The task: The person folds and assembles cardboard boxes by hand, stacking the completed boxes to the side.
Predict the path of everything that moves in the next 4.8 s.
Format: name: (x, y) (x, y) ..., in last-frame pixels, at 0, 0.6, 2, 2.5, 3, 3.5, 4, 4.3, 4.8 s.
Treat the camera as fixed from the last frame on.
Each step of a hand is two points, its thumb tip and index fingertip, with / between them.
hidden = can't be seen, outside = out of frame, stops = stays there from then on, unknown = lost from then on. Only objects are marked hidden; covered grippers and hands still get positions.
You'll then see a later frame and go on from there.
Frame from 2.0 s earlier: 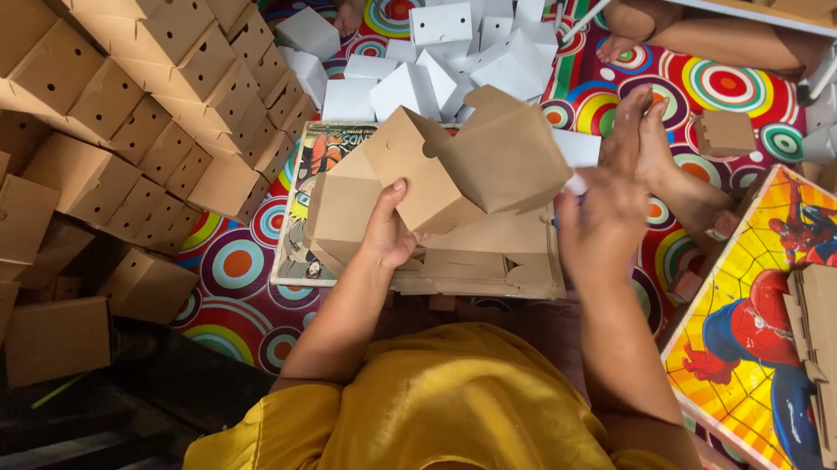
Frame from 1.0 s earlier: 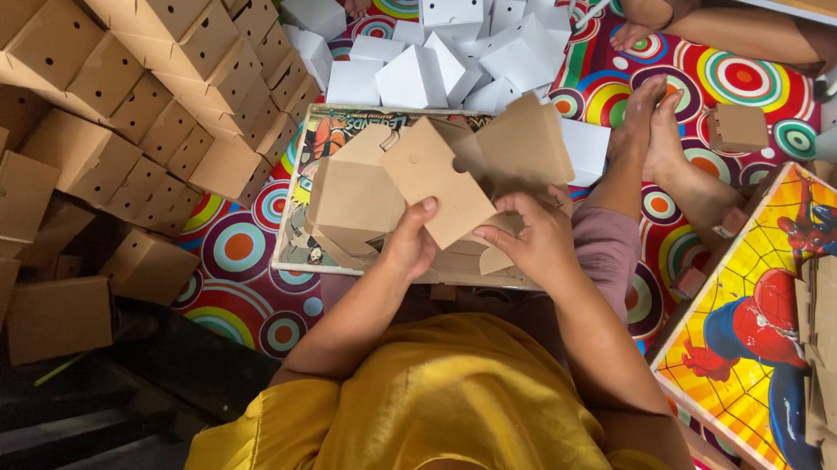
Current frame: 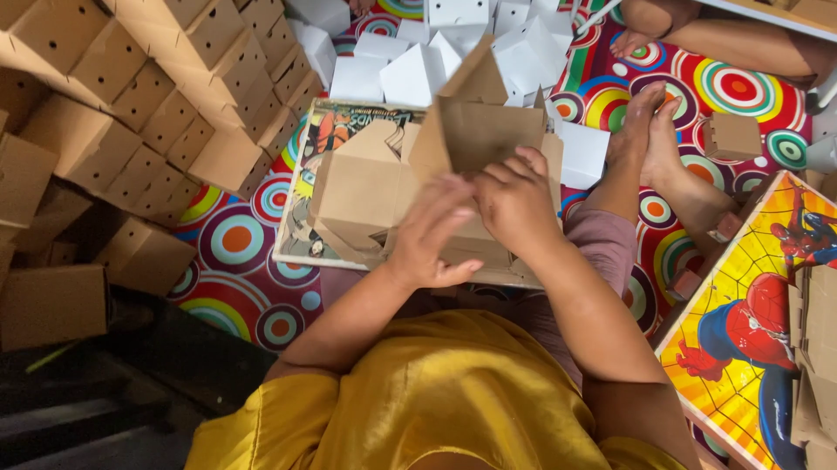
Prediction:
brown cardboard box: (473, 137) (470, 171) (455, 178) (457, 174) (454, 176) (440, 162) stops
brown cardboard box with holes: (20, 183) (20, 183) (20, 183) (20, 183) (20, 183) (20, 183) outside outside (85, 20)
left hand: (487, 268)/(477, 209) (448, 221)/(448, 215) (460, 214)/(466, 215) (456, 212)/(453, 214) (390, 151)/(391, 126) outside outside outside (190, 68)/(52, 77)
right hand: (467, 183)/(472, 185) (494, 222)/(495, 223) (485, 224)/(480, 222) (541, 220)/(545, 224) (513, 222)/(520, 169) (504, 220)/(504, 177) (506, 179)/(504, 148) (515, 206)/(516, 177) (457, 168)/(454, 123)

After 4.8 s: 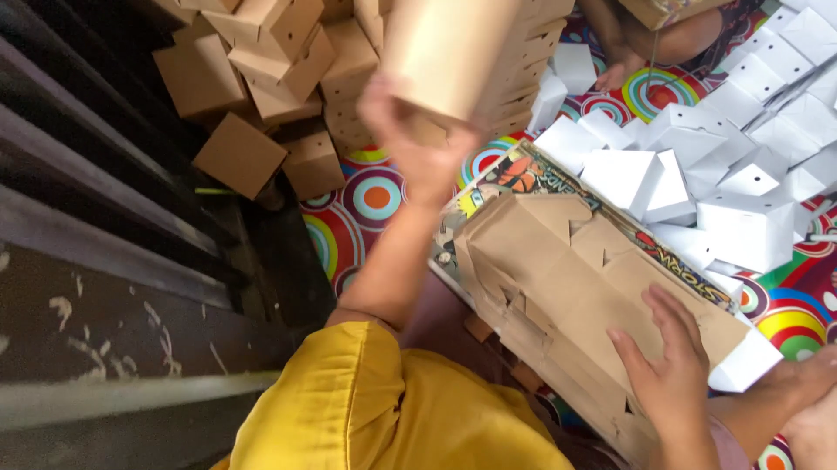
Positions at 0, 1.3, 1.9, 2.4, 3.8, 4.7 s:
brown cardboard box with holes: (447, 63) (686, 322) (673, 335) (637, 355) (669, 288) (676, 268)
left hand: (473, 120)/(385, 77) (654, 322)/(659, 271) (631, 343)/(627, 220) (603, 328)/(645, 262) (598, 262)/(604, 231) (654, 398)/(697, 365)
right hand: (617, 333)/(647, 295) (768, 364)/(757, 355) (793, 404)/(774, 435) (774, 390)/(774, 379) (651, 346)/(655, 344) (623, 308)/(623, 302)

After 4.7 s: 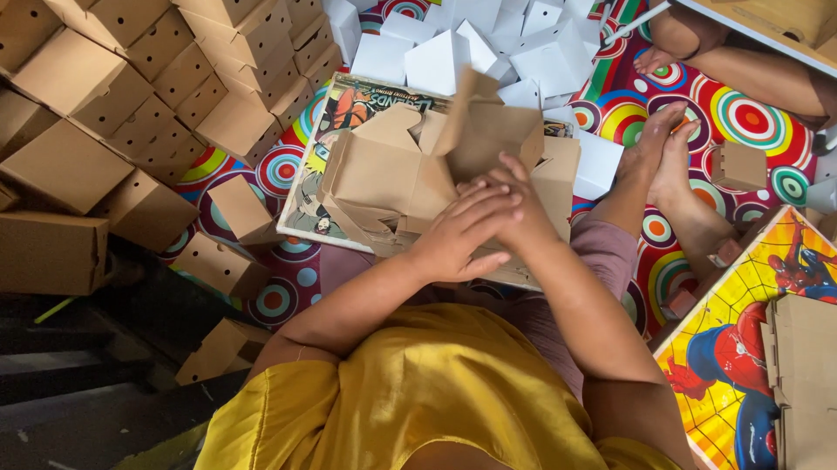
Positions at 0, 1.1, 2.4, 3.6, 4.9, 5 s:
brown cardboard box with holes: (481, 141) (473, 162) (444, 185) (382, 175) stops
plain brown cardboard box: (243, 210) (243, 210) (243, 210) (230, 212) (446, 204) (454, 203)
left hand: (513, 261)/(527, 215) (450, 216)/(452, 201) (399, 217)/(398, 217) (265, 212)/(197, 199) (388, 187)/(416, 186) (394, 191)/(424, 188)
right hand: (468, 198)/(466, 193) (523, 213)/(524, 216) (510, 244)/(505, 244) (500, 246)/(513, 200) (507, 209)/(510, 181) (508, 218)/(534, 161)

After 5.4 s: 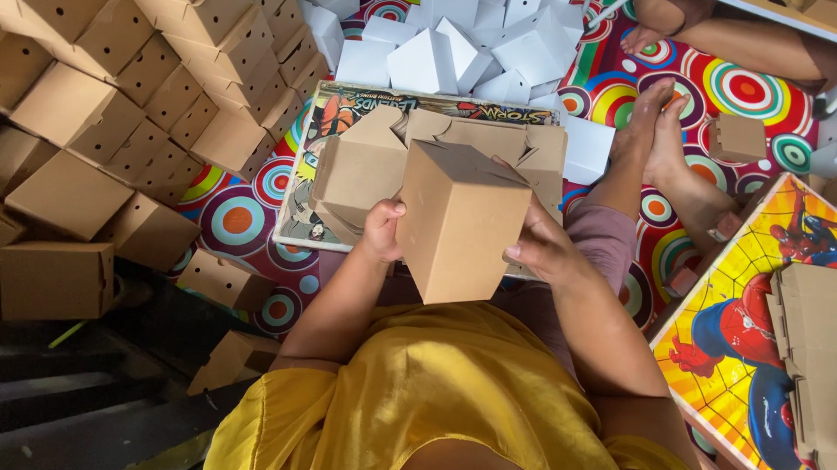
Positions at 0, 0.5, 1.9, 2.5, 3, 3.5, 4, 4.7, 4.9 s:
plain brown cardboard box: (460, 219) (491, 192) (478, 152) (397, 131) (451, 125) (444, 155) (449, 161) (460, 158) (444, 160)
left hand: (402, 211)/(431, 179) (478, 269)/(427, 147) (413, 212)/(434, 178) (367, 197)/(430, 145) (495, 278)/(503, 220) (444, 208)/(446, 205) (442, 207)/(439, 208) (451, 214)/(454, 211) (461, 245)/(462, 222)
right hand: (507, 248)/(500, 149) (526, 223)/(513, 196) (480, 225)/(491, 197) (512, 232)/(517, 194) (464, 193)/(467, 192) (494, 209)/(485, 205) (501, 210)/(502, 213) (559, 211)/(555, 210) (569, 243)/(562, 239)

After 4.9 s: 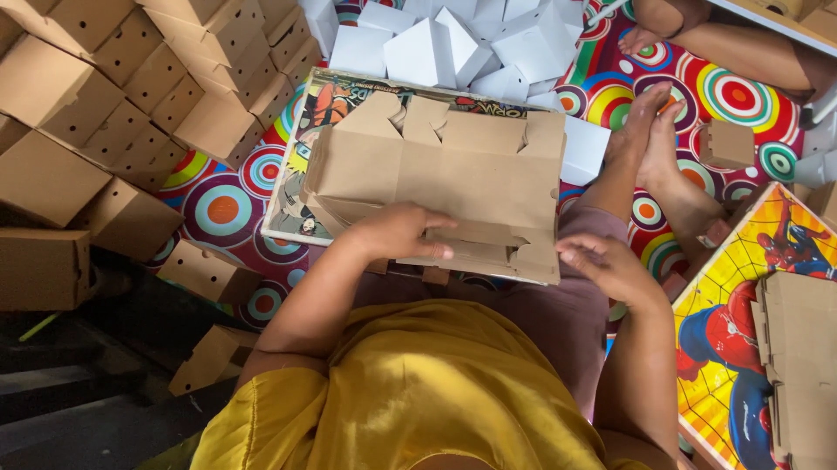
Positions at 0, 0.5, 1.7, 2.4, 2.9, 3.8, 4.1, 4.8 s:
plain brown cardboard box: (445, 170) (431, 128) (274, 118) stops
small brown cardboard box with holes: (208, 274) (208, 274) (148, 84) (446, 117) (460, 134) (481, 126) (445, 131) (423, 100)
left hand: (454, 251)/(456, 227) (378, 160)/(350, 109) (149, 100)/(70, 116) (464, 181)/(436, 137) (388, 126)/(354, 93) (382, 131)/(359, 115) (355, 122)/(351, 117) (358, 132)/(333, 120)
right hand: (564, 252)/(556, 248) (479, 190)/(499, 139) (501, 184)/(515, 143) (475, 188)/(479, 143) (578, 166)/(584, 145) (481, 188)/(481, 194) (564, 158)/(560, 151) (469, 199)/(468, 204)

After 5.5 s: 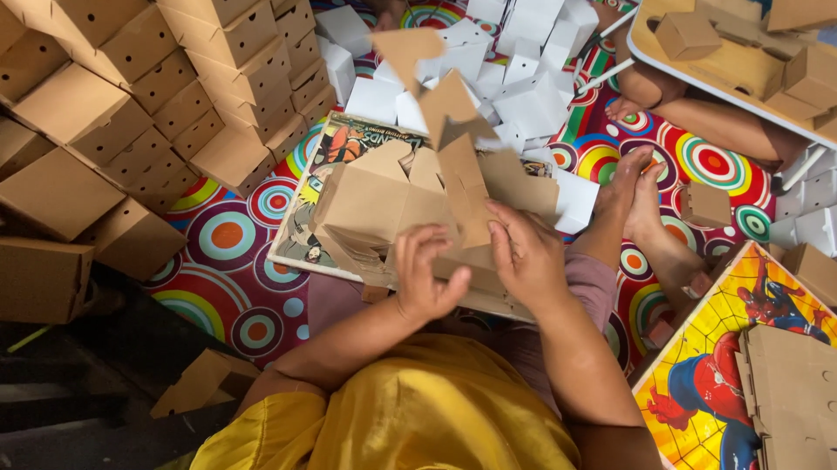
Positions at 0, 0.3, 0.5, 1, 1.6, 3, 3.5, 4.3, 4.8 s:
small brown cardboard box with holes: (451, 150) (443, 198) (434, 200) (437, 203) (446, 206) (474, 212) stops
brown cardboard box with holes: (43, 281) (43, 281) (43, 281) (43, 281) (43, 281) outside outside (333, 107) (512, 196)
left hand: (470, 271)/(451, 246) (455, 228)/(452, 216) (454, 227)/(452, 227) (454, 243)/(453, 242) (432, 206)/(430, 176) outside/(47, 304) outside/(60, 314) (375, 190)/(279, 158) (503, 268)/(449, 209)
right hand: (491, 222)/(484, 204) (493, 234)/(479, 224) (479, 247)/(473, 242) (488, 256)/(482, 259) (534, 221)/(544, 193) unknown

